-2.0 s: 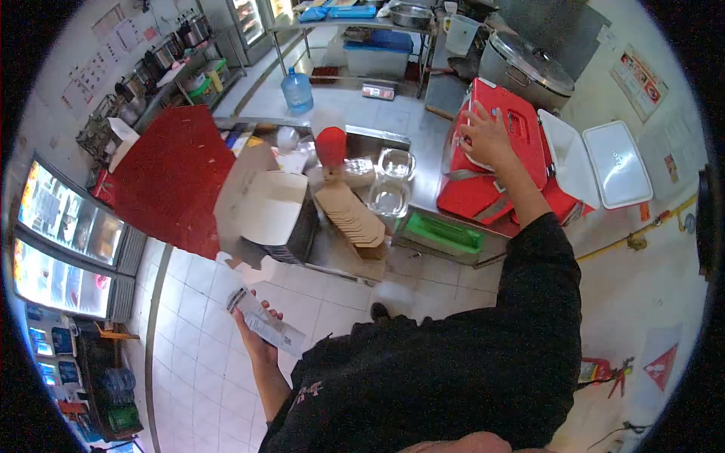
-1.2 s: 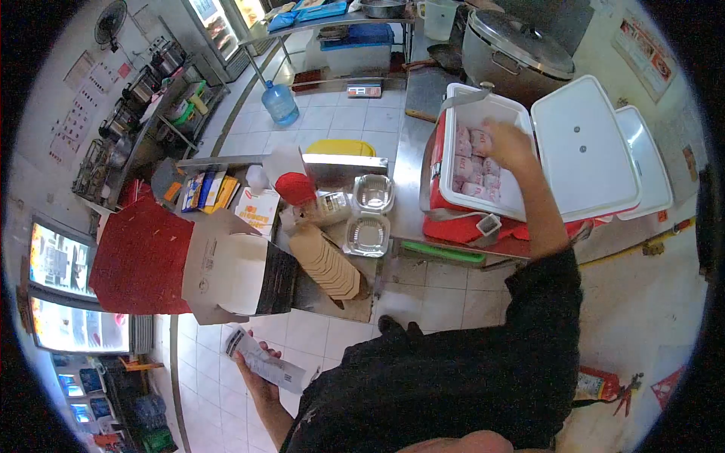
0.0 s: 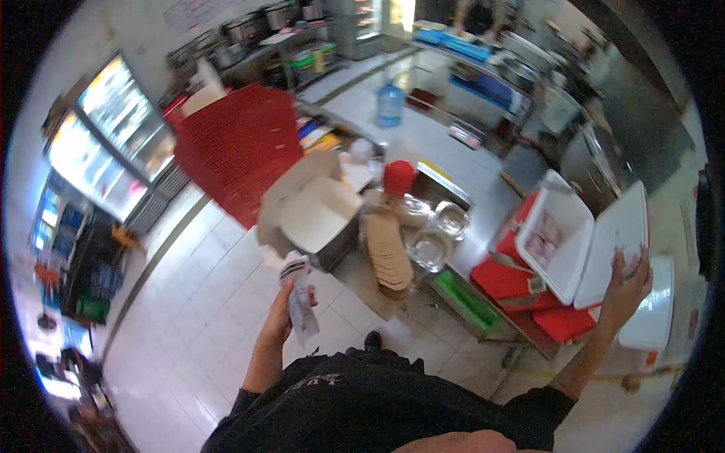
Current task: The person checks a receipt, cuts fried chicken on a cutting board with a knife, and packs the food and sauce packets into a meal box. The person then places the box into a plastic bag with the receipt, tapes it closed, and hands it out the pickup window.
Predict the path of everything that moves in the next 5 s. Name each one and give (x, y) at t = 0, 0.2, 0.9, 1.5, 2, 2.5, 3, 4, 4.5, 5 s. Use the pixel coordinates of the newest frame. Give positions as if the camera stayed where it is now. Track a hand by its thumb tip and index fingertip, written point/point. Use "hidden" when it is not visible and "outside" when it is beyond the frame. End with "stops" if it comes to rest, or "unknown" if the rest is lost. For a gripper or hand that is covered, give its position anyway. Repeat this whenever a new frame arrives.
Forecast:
white paper receipt: (300, 300) (260, 321) outside outside outside outside hidden hidden hidden hidden
red and white cooler lid: (614, 243) (603, 203) (549, 267) (506, 306) stops
paper-wrapped rice portion: (630, 263) (579, 241) (141, 277) (139, 447) outside outside stops
left hand: (288, 278)/(308, 273) (246, 303)/(265, 295) outside outside outside outside unknown
right hand: (621, 253)/(642, 244) (565, 235)/(587, 218) (142, 282)/(140, 262) outside/(139, 452) outside outside unknown

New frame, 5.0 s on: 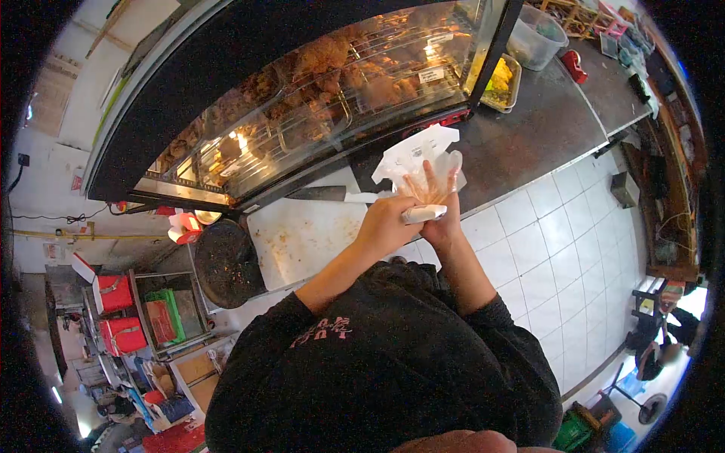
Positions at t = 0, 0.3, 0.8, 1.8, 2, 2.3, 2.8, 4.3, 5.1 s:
white paper receipt: (424, 213) (442, 215) (470, 221) (303, 245) (263, 271) (271, 283) (210, 207) (390, 114) (302, 203)
white-handled knife: (334, 195) (334, 195) (334, 195) (334, 195) (334, 195) (334, 195) (334, 195) (347, 252) (347, 269)
fried chicken piece: hidden hidden hidden hidden hidden (329, 60) (324, 225) (322, 233) (322, 233)
sliding glass warmer door: (402, 74) (402, 74) (402, 74) (350, 84) (264, 136) (264, 136) (264, 136) (331, 100) (255, 155)
left hand: (422, 218)/(421, 205) (438, 225)/(439, 208) (458, 238)/(464, 220) (308, 262)/(310, 246) (278, 275)/(275, 269) (279, 281)/(279, 278) (211, 202)/(207, 184) (370, 116)/(390, 90) (302, 211)/(312, 202)
right hand: (459, 171)/(422, 164) (480, 172)/(455, 161) (522, 175)/(497, 143) (407, 67)/(389, 48) (328, 61)/(343, 40) (324, 67)/(334, 47) (326, 235)/(323, 218) (363, 278)/(367, 276) (358, 290)/(369, 293)

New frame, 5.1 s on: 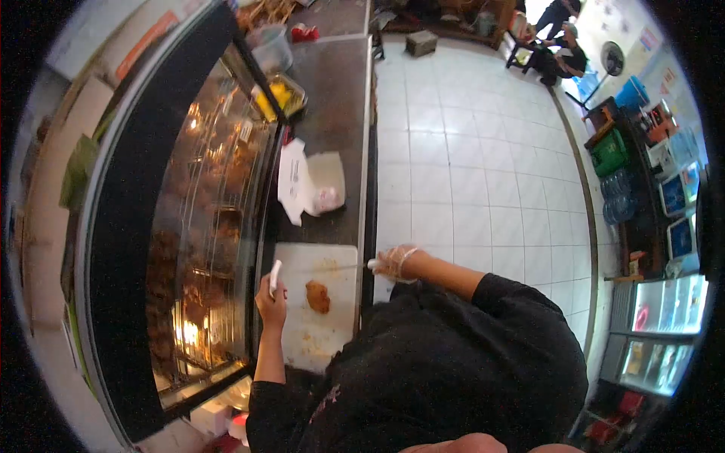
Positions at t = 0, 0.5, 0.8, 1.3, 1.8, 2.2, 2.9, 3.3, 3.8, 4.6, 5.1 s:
white paper receipt: (275, 277) (284, 313) (302, 309) (302, 303) (292, 315) (293, 311) (290, 313) (301, 319) (289, 324) (286, 300) (299, 293)
white-handled knife: (351, 267) (336, 292) (334, 293) (336, 292) (329, 294) (329, 292) (325, 292) (333, 296) (325, 303) (324, 285) (330, 286)
left hand: (282, 282)/(280, 269) (285, 320)/(278, 310) (300, 318)/(292, 297) (303, 312)/(293, 293) (294, 321)/(285, 302) (296, 318)/(285, 301) (291, 321)/(283, 304) (304, 328)/(292, 311) (294, 331)/(280, 314) (290, 308)/(278, 292) (301, 304)/(291, 287)
right hand: (376, 269)/(386, 265) (355, 297)/(363, 284) (343, 299)/(353, 288) (347, 294)/(357, 285) (335, 300)/(345, 292) (336, 297)/(345, 288) (337, 295)/(343, 288) (343, 300)/(347, 290) (339, 309)/(339, 306) (338, 292)/(340, 286) (347, 285)/(351, 279)

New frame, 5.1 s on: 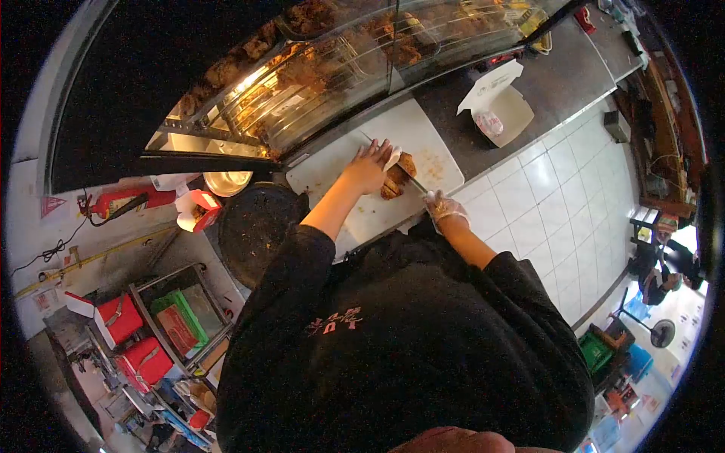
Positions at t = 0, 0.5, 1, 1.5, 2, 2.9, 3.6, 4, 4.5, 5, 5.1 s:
white paper receipt: (392, 159) (399, 164) (337, 183) (306, 231) (342, 206) (518, 156) (371, 185) (437, 130) (490, 56) (583, 56) (591, 64)
white cardboard meal box: (500, 111) (500, 111) (500, 111) (500, 111) (500, 111) (500, 111) (504, 109) (486, 115) (548, 101) (560, 97) (558, 99)
white-handled knife: (410, 178) (425, 180) (394, 207) (321, 194) stops
fried chicken piece: (398, 176) (398, 176) (398, 176) (395, 175) (393, 174) (541, 105) stops
left hand: (383, 168)/(390, 146) (394, 172)/(402, 151) (339, 178)/(348, 160) (308, 233)/(314, 193) (294, 191)/(357, 161) (519, 144)/(519, 137) (365, 170)/(360, 170) (442, 136)/(427, 119) (494, 47)/(473, 43) (590, 45)/(568, 27) (590, 41)/(576, 32)
right hand: (432, 200)/(435, 196) (439, 200)/(443, 195) (417, 231)/(415, 222) (387, 193)/(389, 161) (385, 184)/(387, 174) (519, 89)/(539, 78) (519, 122)/(517, 120) (527, 113)/(526, 108) (575, 104)/(573, 106) (576, 95)/(575, 89) (574, 95)/(572, 90)

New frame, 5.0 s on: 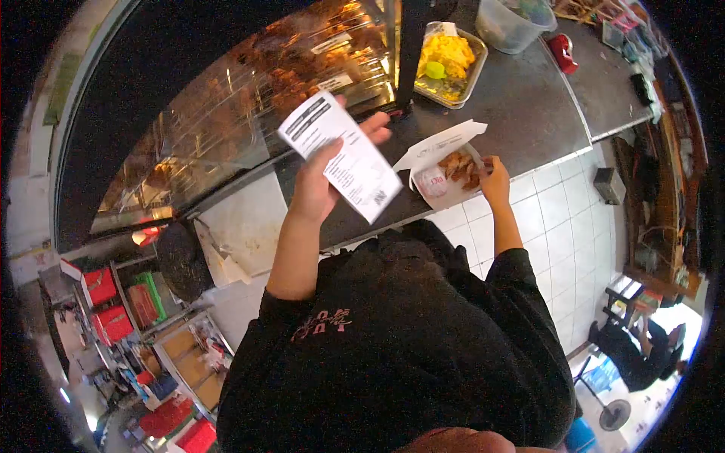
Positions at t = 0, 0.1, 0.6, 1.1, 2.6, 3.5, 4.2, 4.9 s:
white paper receipt: (340, 156) (349, 168) (466, 92) (499, 92) (509, 111) (540, 109) (588, 73) (588, 73)
white cardboard meal box: (446, 172) (450, 173) (476, 129) stops
strip of dark sauce packets: hidden hidden hidden hidden hidden hidden outside (625, 57)
left hand: (340, 139)/(351, 101) (337, 132)/(366, 105) (370, 87)/(443, 69) (440, 116)/(424, 112) (463, 90)/(484, 108) (517, 119)/(514, 124) (520, 79)/(509, 74) (632, 39)/(628, 39)
right hand: (483, 167)/(485, 158) (484, 165)/(484, 159) (534, 128)/(531, 122) (547, 21)/(542, 16) (539, 26)/(534, 20) (575, 25)/(573, 17) outside (638, 38)/(635, 33)

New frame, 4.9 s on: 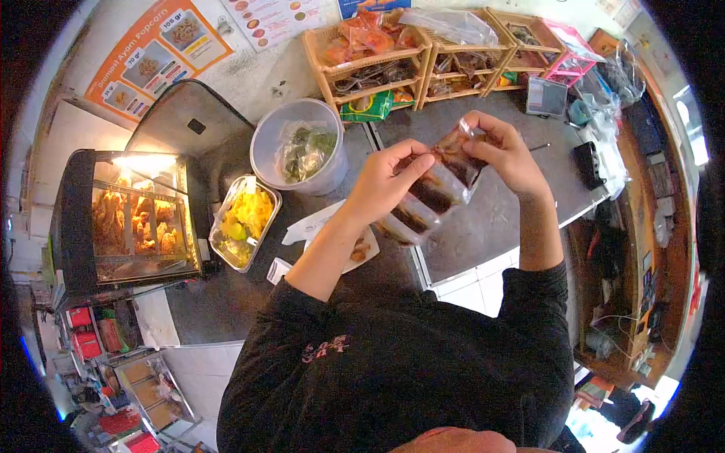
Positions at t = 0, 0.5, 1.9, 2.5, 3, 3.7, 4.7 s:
strip of dark sauce packets: (421, 202) (387, 224) (331, 253) (303, 231) (390, 142) (388, 138) (396, 138)
single dark sauce packet: (462, 153) (416, 207) (431, 212) (338, 246) stops
left hand: (430, 162)/(430, 161) (383, 188)/(381, 190) (306, 214)/(310, 226) (274, 220)/(279, 226) (293, 251)/(295, 254) (306, 244)/(309, 248) (282, 275)/(281, 284)
right hand: (464, 145)/(457, 135) (398, 193)/(409, 190) (414, 186)/(418, 189) (335, 222)/(329, 210) (399, 123)/(393, 124) (380, 224)/(378, 221) (396, 145)/(393, 122)

